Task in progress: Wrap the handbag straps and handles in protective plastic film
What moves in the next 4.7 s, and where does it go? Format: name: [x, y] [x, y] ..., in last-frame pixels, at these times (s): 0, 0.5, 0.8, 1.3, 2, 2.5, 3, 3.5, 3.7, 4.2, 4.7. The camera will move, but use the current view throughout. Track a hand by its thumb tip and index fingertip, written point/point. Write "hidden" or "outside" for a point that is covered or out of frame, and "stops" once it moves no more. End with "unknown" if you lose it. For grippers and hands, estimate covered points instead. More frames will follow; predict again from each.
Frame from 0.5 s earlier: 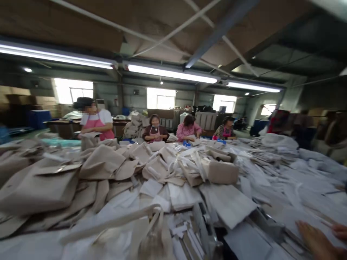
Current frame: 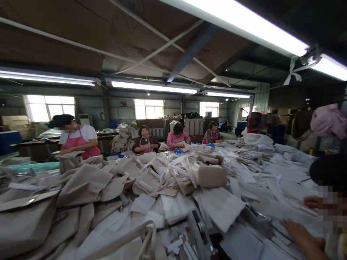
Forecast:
beige handbag with gold zipper: [140, 249] outside outside outside outside outside outside outside outside outside outside

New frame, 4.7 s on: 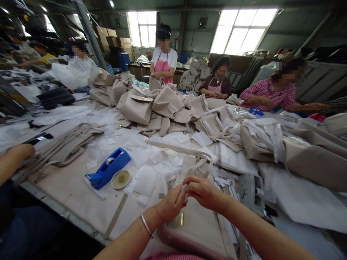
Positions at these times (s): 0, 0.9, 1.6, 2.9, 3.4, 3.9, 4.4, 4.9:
beige handbag with gold zipper: [195, 220] [198, 219] [197, 219] [205, 214] [211, 212] [207, 215] [199, 213] [195, 212]
white protective film sheet: [184, 191] [188, 198] [189, 195] [195, 197] [194, 195] [196, 196] [196, 201] [196, 201]
left hand: [186, 191]/[188, 197] [190, 194]/[194, 202] [192, 195]/[193, 204] [199, 200]/[195, 199] [200, 200]/[195, 198] [197, 201]/[196, 201] [194, 204]/[193, 207] [193, 205]/[193, 208]
right hand: [188, 193]/[188, 196] [193, 192]/[191, 191] [193, 200]/[191, 199] [285, 206]/[282, 211] [277, 219]/[275, 221] [267, 229]/[270, 234] [199, 199]/[200, 208] [196, 198]/[199, 211]

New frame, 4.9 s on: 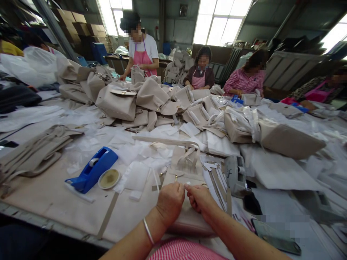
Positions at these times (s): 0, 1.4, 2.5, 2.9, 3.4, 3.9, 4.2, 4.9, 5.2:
beige handbag with gold zipper: [185, 196] [191, 201] [189, 202] [189, 202] [186, 202] [185, 199] [186, 196] [194, 193] [197, 192]
white protective film sheet: [185, 186] [173, 186] [176, 183] [178, 185] [176, 183] [179, 183] [180, 180] stops
left hand: [182, 190]/[183, 193] [176, 181]/[181, 188] [179, 175]/[182, 181] [176, 186]/[181, 196] [178, 188]/[179, 197] [174, 197]/[178, 198] [177, 189]/[177, 198] unknown
right hand: [186, 183]/[188, 195] [180, 180]/[180, 182] [181, 177]/[179, 178] [181, 173]/[181, 178] [176, 192]/[174, 188] [174, 188]/[176, 189] [174, 187]/[176, 187] [250, 181]/[250, 183] [251, 194]/[249, 197]

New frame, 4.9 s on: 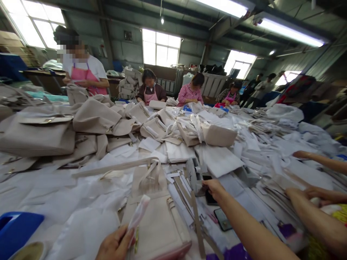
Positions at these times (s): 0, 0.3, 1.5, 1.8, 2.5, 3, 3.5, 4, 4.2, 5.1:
beige handbag with gold zipper: [153, 223] [157, 220] [139, 234] [143, 234] [140, 239] [140, 239] [141, 234] [146, 235] [147, 232] [151, 235]
white protective film sheet: [136, 214] [138, 213] [136, 222] [136, 222] [124, 223] [118, 226] [118, 223] [122, 222] [125, 221] [128, 223]
right hand: [202, 182]/[203, 183] [205, 193]/[205, 196] [133, 232]/[137, 242] [131, 237]/[133, 245] [128, 237]/[125, 241] [126, 232]/[126, 234] [123, 229]/[125, 237] [146, 215]/[143, 221] [127, 234]/[128, 248] [202, 248]/[203, 248]

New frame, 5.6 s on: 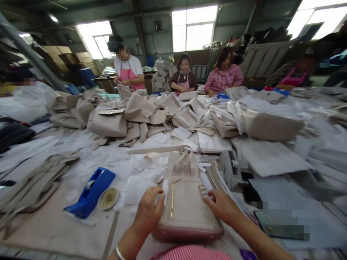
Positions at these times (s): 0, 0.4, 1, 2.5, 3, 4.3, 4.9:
beige handbag with gold zipper: [186, 204] [183, 206] [177, 206] [179, 202] [178, 201] stops
white protective film sheet: [142, 188] [143, 191] [164, 176] [196, 193] [201, 195] [201, 188] [199, 189]
left hand: [160, 194]/[161, 193] [145, 202]/[134, 196] [160, 182]/[160, 179] [189, 177]/[198, 184] [201, 186]/[203, 180] [204, 186]/[206, 188] [202, 187]/[203, 192]
right hand: [207, 196]/[210, 197] [203, 199]/[204, 200] [200, 192]/[198, 201] [199, 179]/[198, 183] [199, 179]/[199, 182] [210, 187]/[207, 191] [204, 190]/[200, 192]

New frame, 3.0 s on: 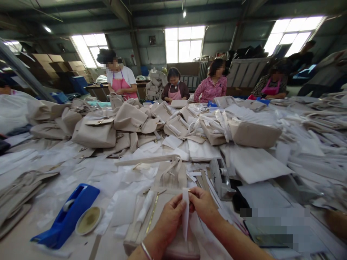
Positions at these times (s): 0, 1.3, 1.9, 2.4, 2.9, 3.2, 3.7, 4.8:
white protective film sheet: [185, 212] [185, 204] [183, 205] [185, 211] [186, 208] [187, 210] [190, 207] [188, 207]
left hand: [187, 201]/[190, 193] [190, 201]/[193, 203] [188, 202]/[190, 207] [191, 217]/[194, 212] [190, 208]/[191, 219] [192, 208]/[194, 221] [193, 206]/[193, 218] [192, 208]/[193, 218]
right hand: [186, 193]/[186, 196] [196, 202]/[192, 206] [189, 206]/[186, 209] [191, 204]/[191, 208] [192, 200]/[189, 198] [189, 205]/[192, 212] unknown

